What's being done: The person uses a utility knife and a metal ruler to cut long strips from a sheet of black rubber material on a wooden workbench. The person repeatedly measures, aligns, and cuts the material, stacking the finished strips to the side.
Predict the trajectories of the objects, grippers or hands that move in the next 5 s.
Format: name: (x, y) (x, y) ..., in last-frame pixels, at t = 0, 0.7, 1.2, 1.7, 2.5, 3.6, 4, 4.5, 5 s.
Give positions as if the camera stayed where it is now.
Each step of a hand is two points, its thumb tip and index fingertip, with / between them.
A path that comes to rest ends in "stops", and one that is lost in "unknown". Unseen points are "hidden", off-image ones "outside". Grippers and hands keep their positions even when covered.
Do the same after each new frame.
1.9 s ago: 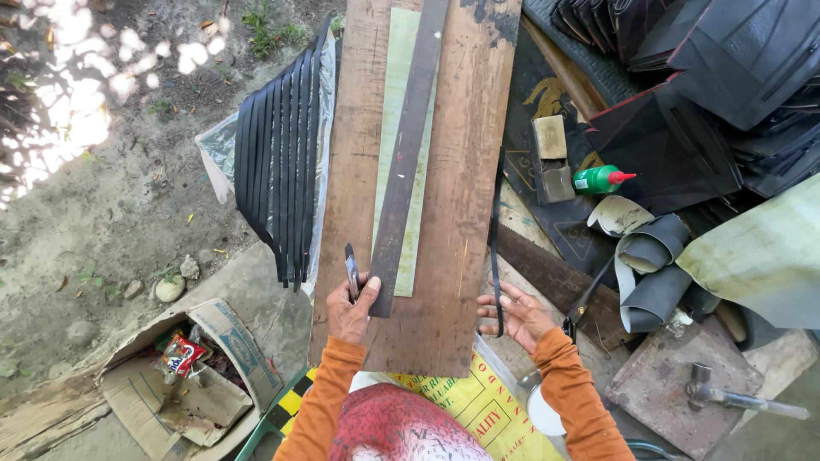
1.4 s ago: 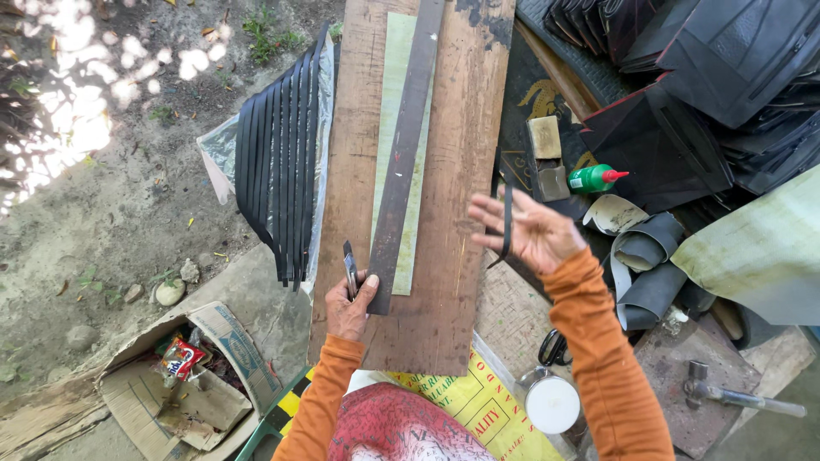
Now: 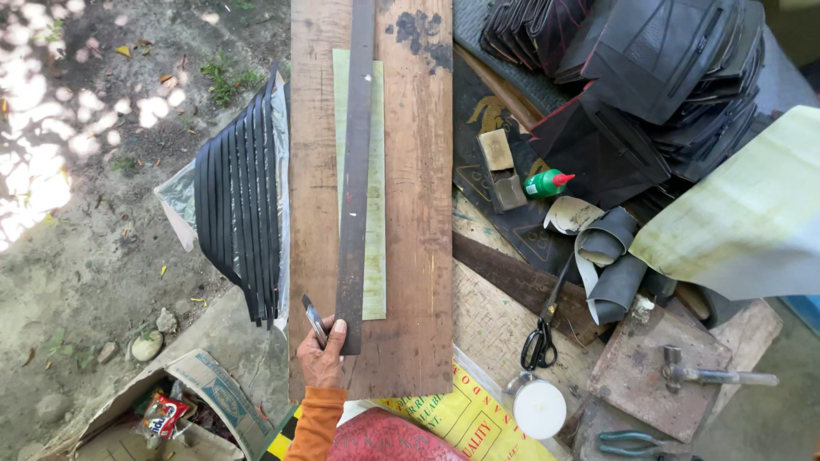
long dark metal ruler: (357, 160) (357, 166) (354, 170) (353, 165) (355, 167) (361, 186) (360, 194) (355, 188) (354, 183)
utility knife: (316, 323) (339, 353) (337, 359) (337, 350) (341, 349) (342, 366) (346, 373) (336, 372) (336, 368)
black rubber sheet with pale green backing: (370, 186) (370, 186) (368, 189) (368, 185) (368, 189) (372, 207) (372, 216) stops
left hand: (341, 325)/(340, 320) (355, 346)/(353, 346) (351, 350)/(353, 351) (351, 339)/(349, 340) (355, 343)/(356, 339) (357, 357)/(355, 351) (360, 368)/(357, 363) (350, 366)/(353, 373) (347, 365)/(344, 383)
right hand: (719, 204)/(734, 184) (435, 170)/(431, 145) (365, 149)/(357, 108) (366, 150)/(356, 112) (365, 148)/(356, 110) (367, 164)/(359, 128) (368, 173)/(360, 138) (367, 190)/(360, 137) (375, 207)/(360, 140)

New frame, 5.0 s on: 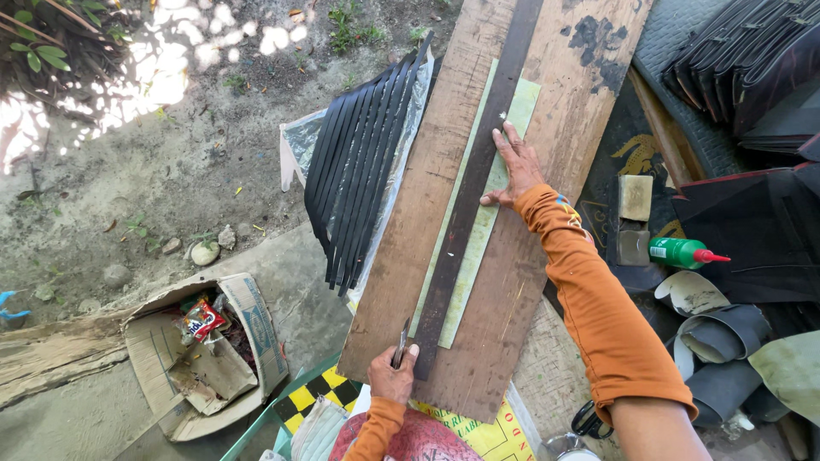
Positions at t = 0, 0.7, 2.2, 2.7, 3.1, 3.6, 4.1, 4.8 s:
utility knife: (401, 347) (403, 339) (402, 339) (400, 324) (427, 187) (440, 138) (466, 108) (483, 92)
left hand: (413, 348)/(405, 364) (413, 343)/(406, 356) (414, 341)/(404, 358) (409, 315)/(398, 326) (425, 204)/(422, 183) (433, 139)/(432, 143) (470, 105)/(468, 104) (488, 89)/(485, 92)
right hand: (486, 203)/(497, 130) (486, 202)/(498, 129) (478, 218)/(497, 128) (474, 203)/(497, 126) (482, 171)/(492, 139) (480, 166)/(495, 131) (488, 152)/(502, 88) (487, 158)/(501, 89)

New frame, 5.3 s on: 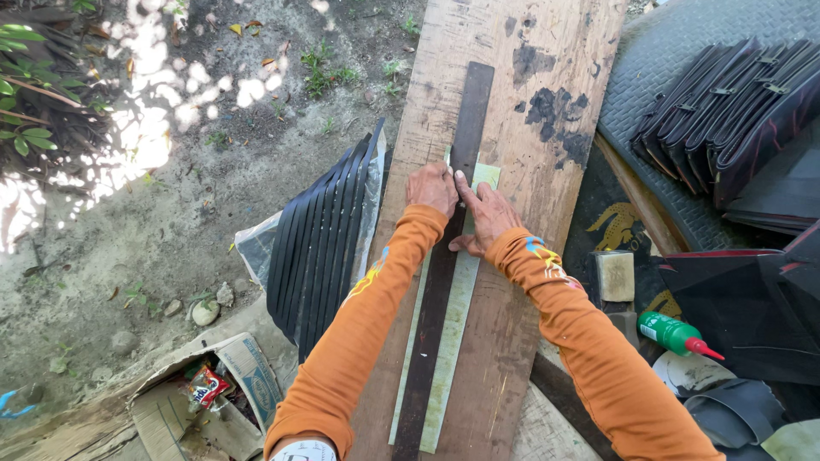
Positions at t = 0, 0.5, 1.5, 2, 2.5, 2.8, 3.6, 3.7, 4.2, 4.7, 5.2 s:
long dark metal ruler: (443, 257) (444, 258) (442, 259) (446, 247) stops
utility knife: (448, 169) (447, 169) (440, 196) (434, 225) (431, 227) (432, 225) (422, 289) (422, 291) (424, 291) (421, 294) (419, 313)
left hand: (450, 169)/(446, 178) (448, 171)/(447, 176) (443, 201)/(442, 205) (436, 235)/(435, 241) (436, 231)/(434, 237) (436, 238)/(435, 243) (426, 300)/(426, 299) (425, 302)/(425, 300) (426, 303)/(427, 301) (426, 304)/(426, 305) (423, 323)/(422, 325)
right hand: (453, 252)/(459, 172) (452, 256)/(460, 173) (460, 248)/(458, 172) (452, 250)/(444, 179) (454, 256)/(437, 186) (459, 258)/(439, 184) (452, 259)/(439, 182) (459, 246)/(440, 181) (447, 277)/(431, 227) (447, 319)/(427, 258) (444, 322)/(426, 258)

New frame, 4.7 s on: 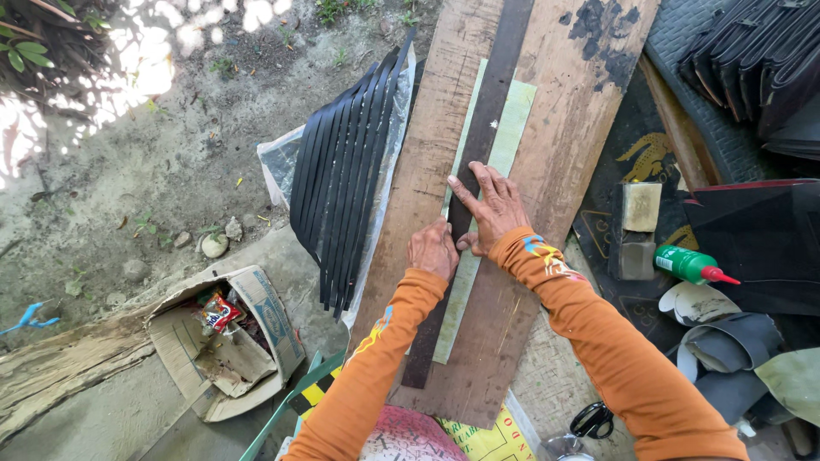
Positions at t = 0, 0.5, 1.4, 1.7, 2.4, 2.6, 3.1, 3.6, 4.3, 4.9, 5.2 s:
long dark metal ruler: (473, 160) (472, 165) (472, 173) (476, 179) (470, 180) (472, 181) (476, 183) (467, 190) (472, 193) (473, 190) (478, 183)
utility knife: (443, 218) (440, 237) (433, 278) (438, 273) (432, 274) (425, 304) (423, 322) (419, 322) (412, 366) (412, 370) (410, 395)
left hand: (448, 227)/(448, 229) (444, 246)/(443, 249) (436, 294)/(437, 286) (442, 282)/(441, 282) (438, 286)/(438, 286) (430, 315)/(430, 310) (426, 340)/(426, 333) (425, 335)/(423, 332) (417, 370)/(417, 367) (414, 387)/(416, 377) (408, 401)/(411, 388)
right hand: (468, 244)/(453, 180) (465, 247)/(452, 180) (492, 204)/(496, 160) (459, 305)/(446, 245) (454, 302)/(438, 242) (449, 305)/(438, 243) (454, 259)/(440, 233) (438, 350)/(422, 296) (434, 353)/(425, 294) stops

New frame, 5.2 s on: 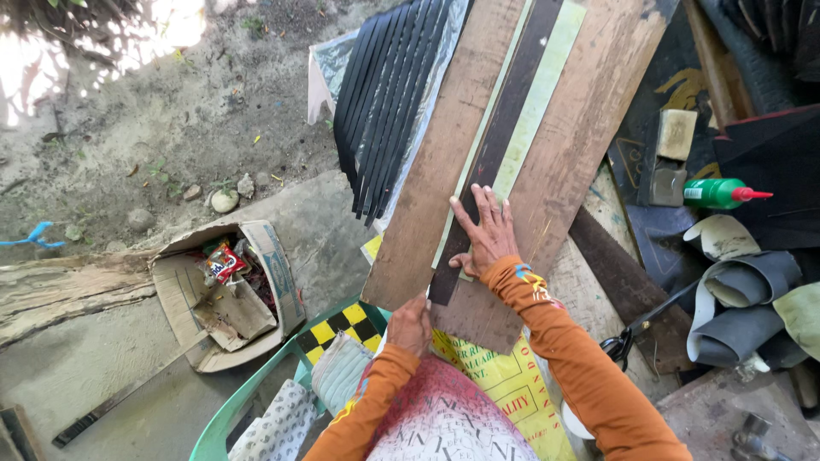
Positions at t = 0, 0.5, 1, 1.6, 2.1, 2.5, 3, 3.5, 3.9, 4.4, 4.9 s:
long dark metal ruler: (509, 102) (505, 94) (505, 94) (505, 94) (505, 94) (505, 94) (505, 94) (505, 94) (505, 94) (505, 94) (502, 80)
utility knife: (425, 302) (408, 269) (417, 125) (396, 176) (383, 202) (372, 256) (344, 274) (339, 245) (350, 231) (350, 229) (411, 281)
long black rubber strip with green backing: hidden (483, 116) (522, 66) (464, 55) (410, 125) (419, 177) (407, 137) (407, 89) stops
left hand: (423, 307)/(426, 296) (420, 263)/(414, 260) (428, 112)/(443, 108) (425, 184)/(429, 188) (409, 210)/(414, 210) (398, 258)/(401, 255) (365, 278)/(369, 279) (358, 244)/(361, 246) (370, 230)/(367, 227) (364, 229)/(354, 227) (422, 291)/(410, 274)
right hand: (455, 264)/(453, 199) (472, 226)/(465, 189) (509, 83)/(505, 75) outside (454, 114)/(450, 122) (443, 87)/(437, 80) outside outside outside outside (479, 230)/(476, 210)

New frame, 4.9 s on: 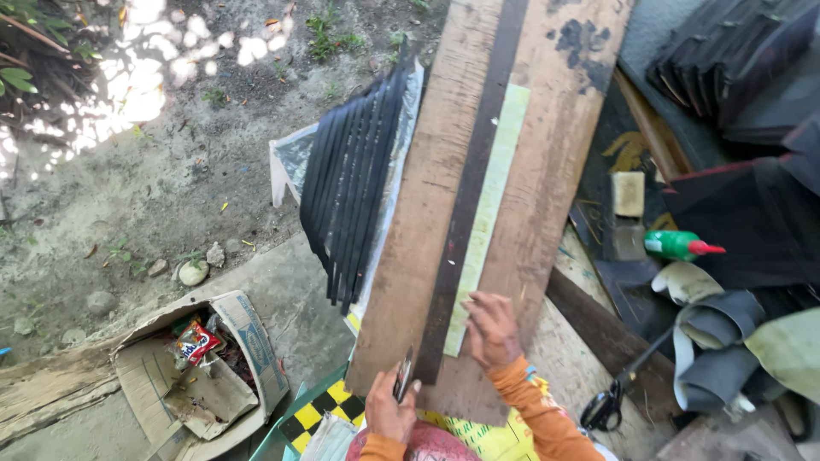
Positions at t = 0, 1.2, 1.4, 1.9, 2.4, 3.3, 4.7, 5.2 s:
long dark metal ruler: (477, 166) (448, 202) (454, 167) (441, 171) (448, 174) (448, 174) (448, 174) (444, 180)
utility knife: (404, 375) (367, 370) (361, 343) (372, 361) (374, 328) (413, 330) (406, 357) (374, 366)
black rubber sheet with pale green backing: (484, 220) (475, 209) (477, 214) (482, 229) (504, 269) (482, 215) stops
left hand: (417, 386)/(402, 367) (391, 383)/(399, 381) (390, 351)/(390, 343) (387, 361)/(382, 353) (398, 327)/(398, 316) (438, 341)/(434, 331) (421, 365)/(391, 348) (399, 368)/(389, 362)
right hand: (470, 322)/(465, 303) (464, 338)/(472, 296) (465, 344)/(468, 305) (503, 342)/(485, 320) (520, 323)/(525, 315) (511, 161)/(532, 135) (458, 288)/(469, 228) (481, 262)/(490, 222)

